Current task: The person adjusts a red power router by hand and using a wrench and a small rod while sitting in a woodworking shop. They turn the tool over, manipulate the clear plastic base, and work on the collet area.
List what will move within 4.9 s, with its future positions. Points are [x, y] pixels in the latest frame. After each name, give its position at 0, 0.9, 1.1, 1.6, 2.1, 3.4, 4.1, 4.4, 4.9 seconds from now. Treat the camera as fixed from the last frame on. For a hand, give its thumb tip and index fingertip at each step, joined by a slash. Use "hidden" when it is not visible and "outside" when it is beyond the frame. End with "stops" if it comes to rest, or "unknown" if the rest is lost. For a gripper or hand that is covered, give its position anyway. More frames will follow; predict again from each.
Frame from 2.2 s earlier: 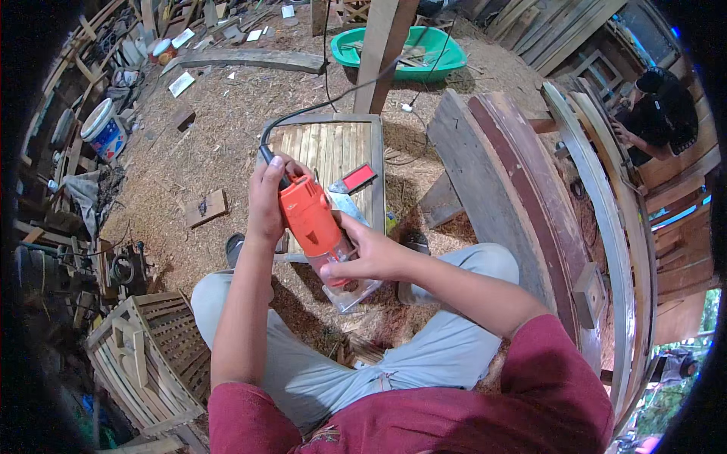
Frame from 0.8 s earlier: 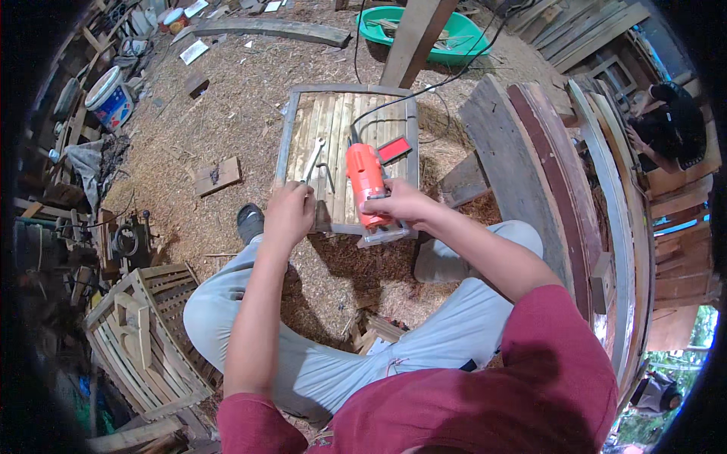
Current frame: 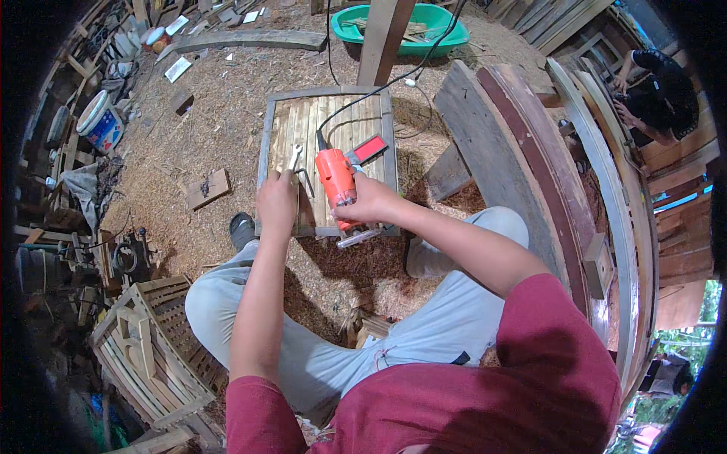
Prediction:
red power router with clear base: [340, 191] [332, 196] [336, 196] [336, 196] [336, 196] [331, 195] [324, 196] [321, 198] [335, 191]
metal wrench: [293, 161] [287, 173] [301, 165] [344, 149] [356, 174] [355, 199] [361, 208] [363, 195] [375, 182]
small dark L-shaped hex key: [307, 180] [307, 180] [307, 180] [307, 180] [301, 176] [303, 220] [290, 212] [299, 216] hidden
left hand: [290, 188]/[287, 177] [281, 164]/[278, 172] [294, 157]/[294, 165] [293, 175]/[286, 174] [307, 190]/[299, 190] [304, 210]/[299, 213] [300, 207]/[294, 213] [304, 215]/[304, 214] [327, 202]/[329, 215]
right hand: [336, 214]/[356, 189] [327, 195]/[328, 157] [319, 187]/[317, 171] [349, 176]/[354, 180] [353, 187]/[351, 194] [359, 207]/[343, 201] [345, 206]/[350, 199] [350, 197]/[356, 192] [364, 187]/[369, 186]

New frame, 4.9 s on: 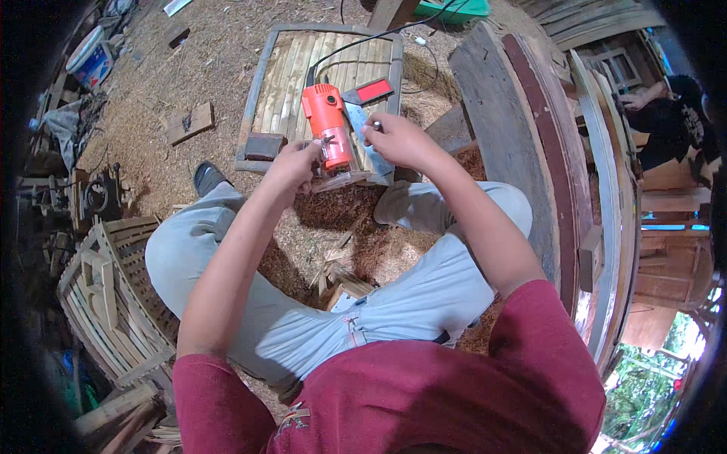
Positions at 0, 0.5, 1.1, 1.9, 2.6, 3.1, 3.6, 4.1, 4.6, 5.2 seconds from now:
red power router with clear base: [328, 129] [331, 128] [295, 132] [313, 129] stops
metal wrench: [374, 126] [352, 130] [321, 138] [338, 133] [350, 108] [340, 128] [338, 137] [340, 131] [342, 132] [338, 137]
left hand: [318, 140]/[318, 155] [322, 135]/[320, 151] [295, 143]/[286, 149] [309, 146]/[305, 147] [309, 145]/[298, 150] [310, 146]/[301, 150] [309, 150]/[296, 150] [314, 150]/[298, 145] [314, 150]/[298, 157] [317, 150]/[301, 159]
right hand: [361, 129]/[366, 130] [346, 128]/[348, 125] [313, 140]/[308, 135] [327, 137]/[325, 134] [351, 101]/[348, 107] [339, 125]/[342, 120] [332, 146]/[333, 138] [333, 136]/[334, 135] [332, 136]/[331, 135] [329, 143]/[328, 135]

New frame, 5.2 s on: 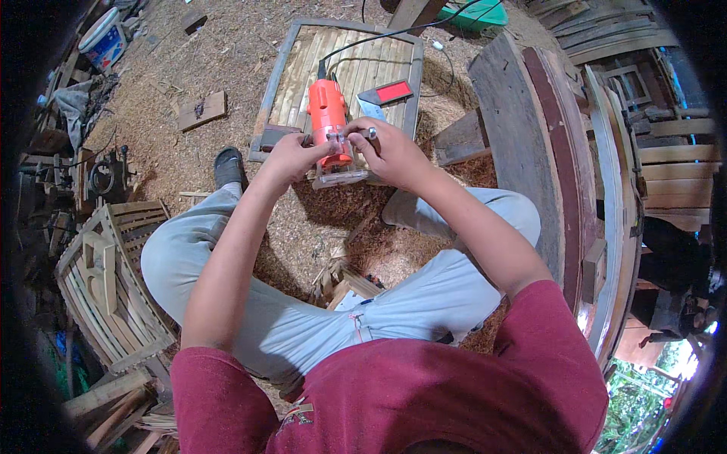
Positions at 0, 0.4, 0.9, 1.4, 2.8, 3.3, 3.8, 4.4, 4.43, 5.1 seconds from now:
small dark L-shaped hex key: hidden [298, 123] [305, 132] [311, 137] [304, 138] [306, 137] [307, 136] [312, 137] stops
left hand: [335, 146]/[317, 153] [295, 127]/[303, 133] [304, 135]/[301, 136] [310, 139]/[302, 136] [303, 121]/[299, 113] [302, 120]/[300, 110] [303, 122]/[300, 111] [310, 128]/[309, 115] stops

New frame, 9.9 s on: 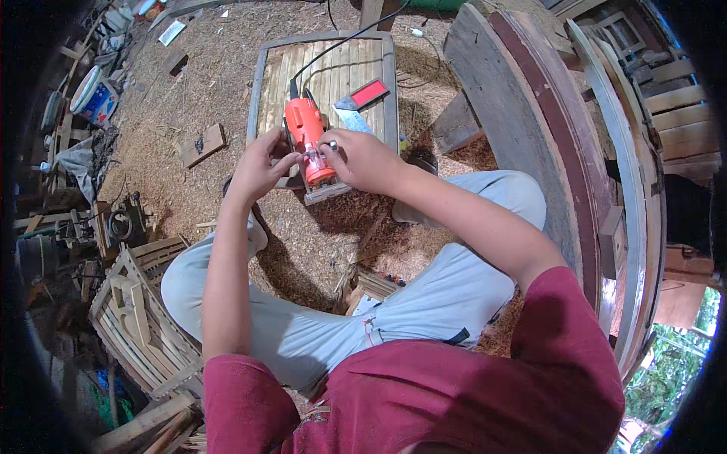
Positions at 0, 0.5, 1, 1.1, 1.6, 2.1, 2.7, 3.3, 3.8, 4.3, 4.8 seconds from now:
metal wrench: [327, 145] [327, 144] [330, 144] [330, 142] [329, 141] [330, 143] [333, 136] [334, 139] [334, 142] [338, 138] [340, 136]
left hand: [299, 157]/[286, 147] [300, 157]/[288, 146] [300, 160]/[298, 151] [298, 161]/[298, 151] [294, 160]/[294, 153] [281, 149]/[291, 168] [291, 148]/[299, 165] [299, 146]/[315, 155] [301, 148]/[316, 151] [313, 167]/[316, 148] [319, 182]/[300, 160]

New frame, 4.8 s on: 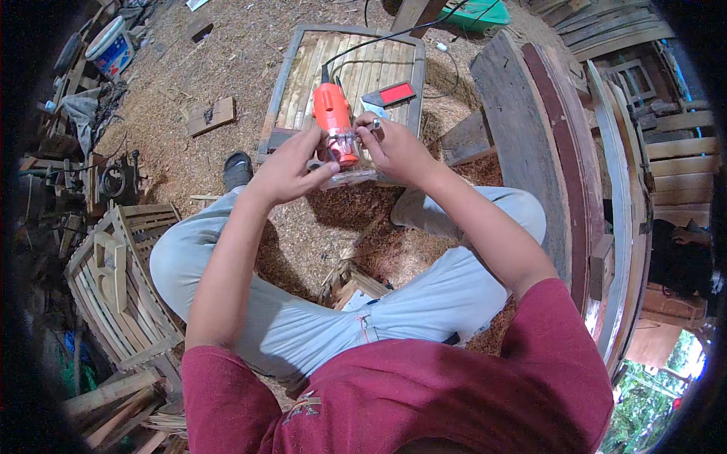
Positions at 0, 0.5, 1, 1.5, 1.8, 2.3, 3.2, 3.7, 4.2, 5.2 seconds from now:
metal wrench: [367, 127] [364, 133] [363, 132] [354, 134] [352, 134] [353, 132] [358, 130] [352, 132] [353, 131] [347, 131]
small dark L-shaped hex key: [324, 145] [325, 140] [330, 135] [311, 140] [316, 139] [316, 137] [322, 135] [319, 134] [323, 138] [309, 137]
left hand: [339, 167]/[322, 144] [330, 147]/[316, 139] [332, 138]/[321, 134] [307, 113]/[308, 138] [308, 123]/[303, 122] [312, 144]/[319, 127] [319, 136]/[312, 137] [321, 131]/[308, 131] [311, 156]/[318, 141] [302, 141]/[305, 126]
right hand: [359, 132]/[357, 127] [356, 136]/[354, 128] [355, 135]/[355, 129] [347, 140]/[348, 132] [345, 142]/[348, 131] [347, 139]/[348, 130] [352, 135]/[353, 128] [348, 138]/[348, 131] stops

